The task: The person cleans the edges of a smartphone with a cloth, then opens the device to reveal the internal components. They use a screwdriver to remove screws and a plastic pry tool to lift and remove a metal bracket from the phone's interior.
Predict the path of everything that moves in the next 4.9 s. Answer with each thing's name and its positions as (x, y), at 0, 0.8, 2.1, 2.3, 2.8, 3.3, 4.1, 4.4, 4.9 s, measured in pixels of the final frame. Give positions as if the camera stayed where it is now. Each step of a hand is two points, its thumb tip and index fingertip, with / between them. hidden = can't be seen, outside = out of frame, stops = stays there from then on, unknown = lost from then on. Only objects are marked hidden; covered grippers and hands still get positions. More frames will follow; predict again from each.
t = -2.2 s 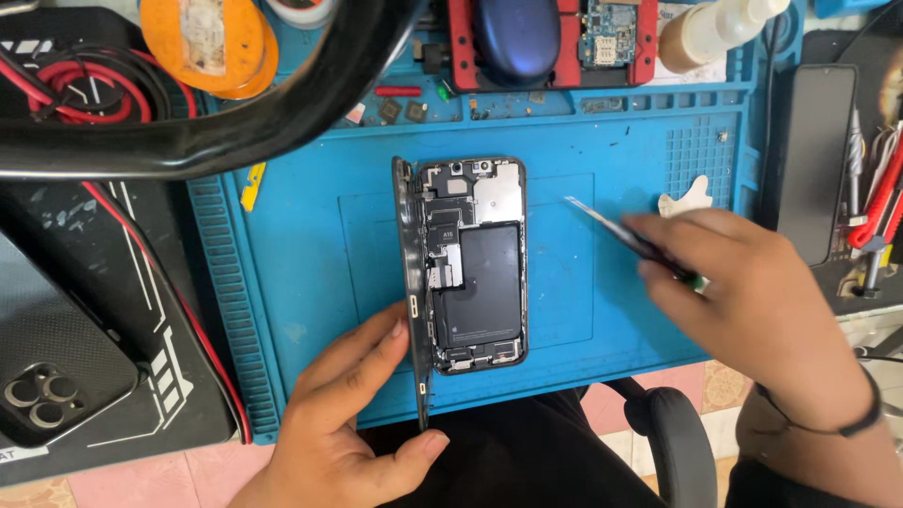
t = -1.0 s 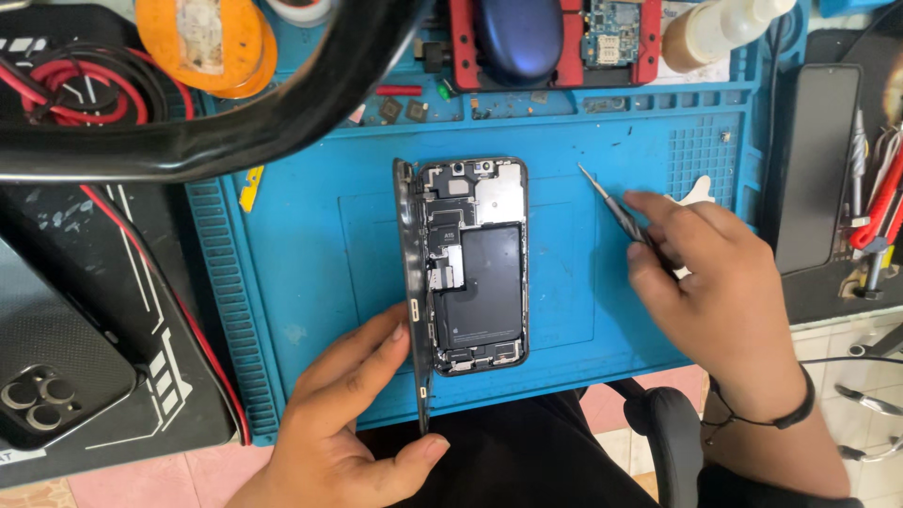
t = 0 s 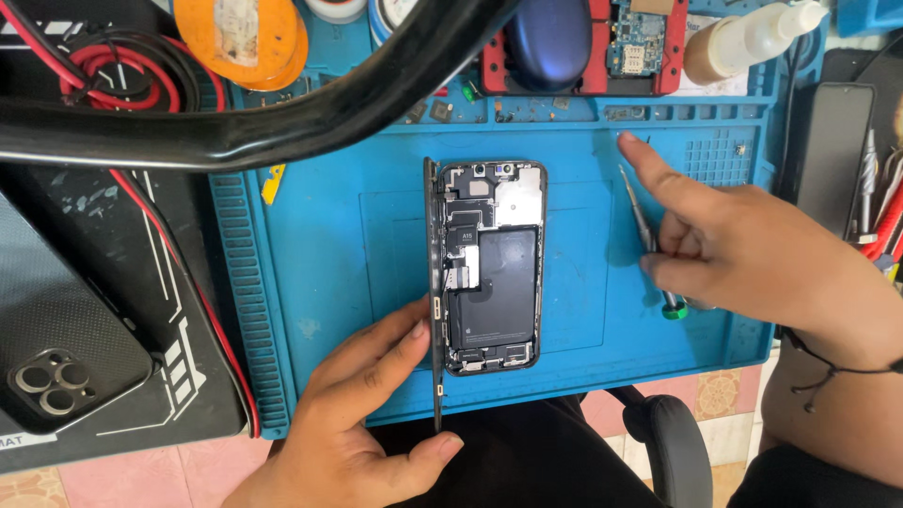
grey precision screwdriver with green cap: (648, 240) (678, 203) (542, 221) (526, 227) (531, 227) (535, 226) (659, 241) (646, 246) (643, 246)
right hand: (650, 275)/(626, 150) (696, 228)/(699, 190) (580, 229)/(596, 214) (563, 252)/(565, 218) (558, 267)/(511, 206) (593, 253)/(582, 220) (661, 267)/(680, 227) (642, 288)/(630, 198) (646, 289)/(616, 157)

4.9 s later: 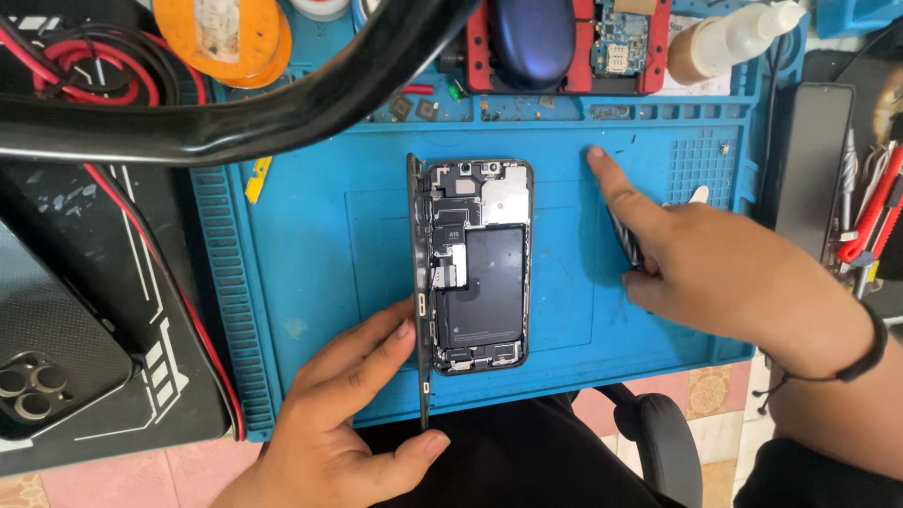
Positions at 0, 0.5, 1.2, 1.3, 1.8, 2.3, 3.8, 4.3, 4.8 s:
opened smartphone with raised screen: (470, 268) (476, 267) (484, 264) (484, 264) (484, 265) (479, 265) (499, 280) stops
grey precision screwdriver with green cap: (628, 243) (665, 269) (571, 189) (569, 187) (555, 190) (503, 187) (490, 185) (488, 188) (469, 198)
left hand: (439, 444)/(414, 323) (446, 445)/(418, 323) (451, 442)/(427, 320) (452, 442)/(428, 320) (450, 440)/(426, 319) (449, 437)/(425, 316) (440, 383)/(443, 328) (447, 393)/(449, 338) (448, 379)/(444, 322)
right hand: (631, 285)/(601, 155) (676, 301)/(668, 231) (592, 186)/(604, 172) (591, 183)/(603, 171) (576, 189)/(585, 178) (541, 208)/(506, 151) (522, 212)/(524, 180) (519, 217)/(521, 185) (519, 250)/(509, 205)

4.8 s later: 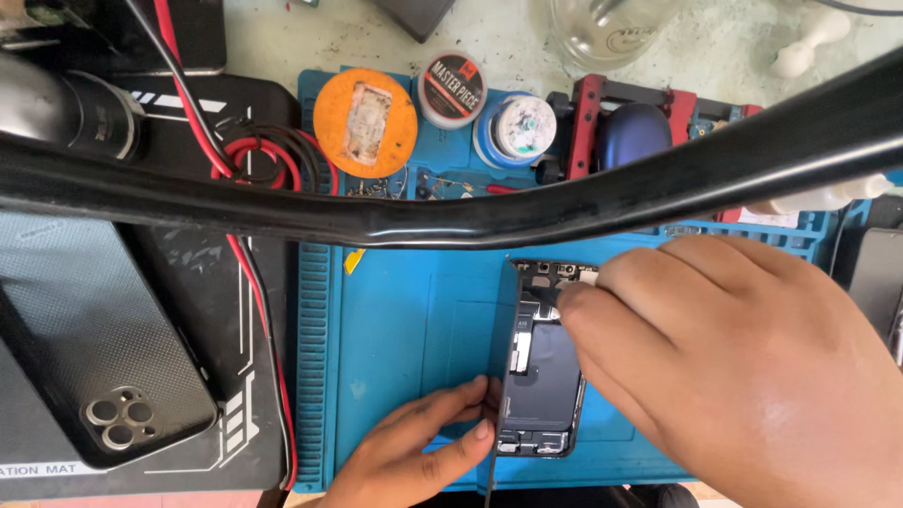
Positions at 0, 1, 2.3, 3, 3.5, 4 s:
opened smartphone with raised screen: (542, 361) (549, 354) (543, 353) (542, 349) (533, 349) (521, 350)
grey precision screwdriver with green cap: (549, 296) (563, 320) (546, 317) (558, 326) (703, 364) (677, 337)
left hand: (483, 449)/(481, 384) outside/(502, 419) outside/(495, 409) outside/(489, 400) outside/(477, 400) outside/(464, 402)
right hand: (590, 353)/(591, 313) (589, 340)/(606, 325) (587, 365)/(567, 311) (626, 366)/(592, 332) (711, 380)/(734, 352) (676, 364)/(698, 337)

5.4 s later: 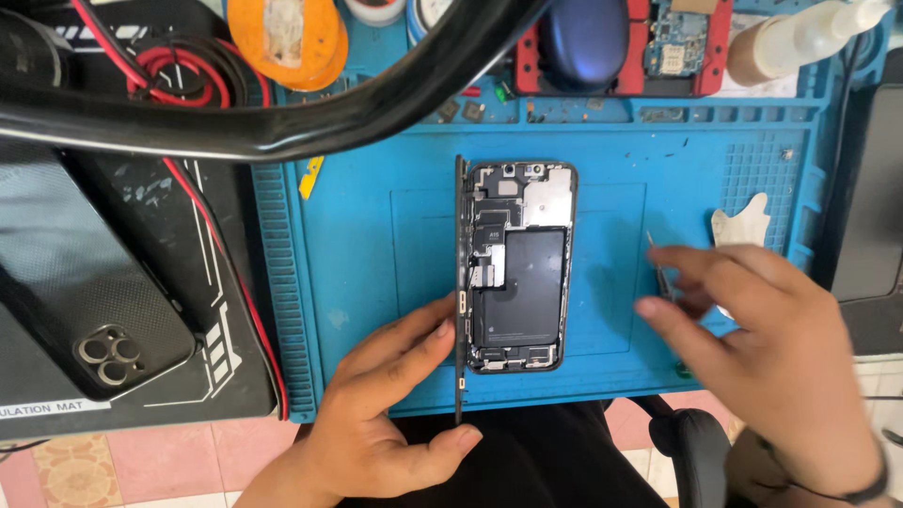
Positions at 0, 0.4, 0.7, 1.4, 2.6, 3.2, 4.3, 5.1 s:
grey precision screwdriver with green cap: (665, 286) (650, 284) (636, 282) (636, 282) (636, 282) (636, 282) (636, 282) (680, 292)
small silver metal bracket: (498, 264) (498, 264) (500, 266) (582, 280) hidden hidden (604, 291) (604, 291)
left hand: (472, 435)/(453, 324) (481, 442)/(464, 328) (485, 445)/(469, 328) (487, 447)/(470, 328) (489, 447)/(473, 330) (491, 449)/(475, 332) (484, 449)/(467, 331) (477, 439)/(454, 326)
right hand: (640, 311)/(656, 253) (516, 295)/(517, 252) (513, 296)/(510, 248) (589, 300)/(597, 273) (523, 304)/(515, 287) (521, 309)/(514, 287) (643, 301)/(654, 263) (680, 322)/(699, 291)

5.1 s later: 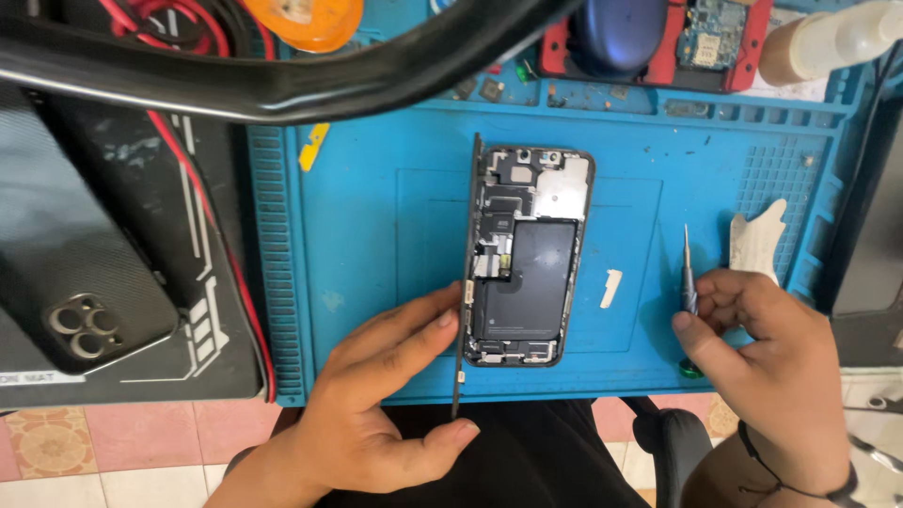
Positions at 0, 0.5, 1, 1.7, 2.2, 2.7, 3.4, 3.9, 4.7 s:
opened smartphone with raised screen: (522, 257) (514, 259) (511, 260) (493, 260) (518, 257) stops
grey precision screwdriver with green cap: (689, 294) (687, 291) (728, 282) (724, 242) (659, 332) (575, 389) (556, 395) stops
left hand: (469, 430)/(454, 315) (461, 434)/(445, 315) (459, 430)/(441, 312) (444, 445)/(446, 399) (472, 433)/(472, 391) (481, 422)/(478, 385) stops
right hand: (680, 323)/(701, 293) (674, 317)/(692, 291) (723, 304)/(738, 282) (701, 264)/(717, 251) (697, 330)/(670, 325) (623, 366)/(595, 362) (597, 376)/(576, 368) stops

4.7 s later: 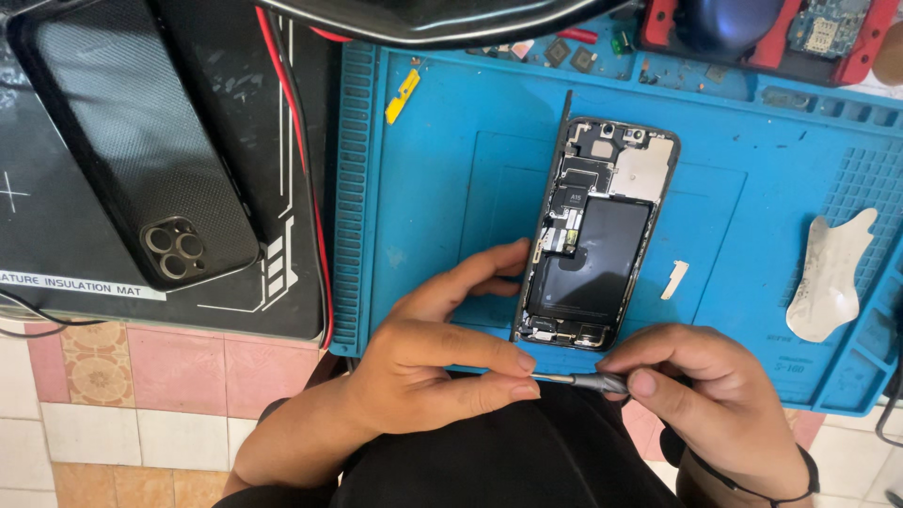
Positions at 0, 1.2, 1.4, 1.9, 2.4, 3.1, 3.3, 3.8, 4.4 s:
opened smartphone with raised screen: (593, 234) (599, 239) (599, 240) (599, 240) (576, 253) (578, 245) (597, 238) (548, 240) (520, 238)
grey precision screwdriver with green cap: (607, 382) (633, 236) (632, 231) (619, 230) (592, 214) (589, 230) (777, 271) (894, 353) (825, 309)
left hand: (525, 402)/(528, 365) (540, 404)/(525, 272) (543, 404)/(528, 274) (539, 403)/(523, 266) (539, 404)/(519, 258) (531, 398)/(510, 262) (528, 396)/(511, 258) (480, 390)/(461, 264) (452, 384)/(428, 258)
right hand: (638, 379)/(616, 366) (688, 271)/(676, 244) (683, 268)/(672, 238) (656, 265)/(662, 235) (614, 252)/(612, 174) (641, 263)/(633, 200) (793, 313)/(817, 251) outside (804, 327)/(831, 336)

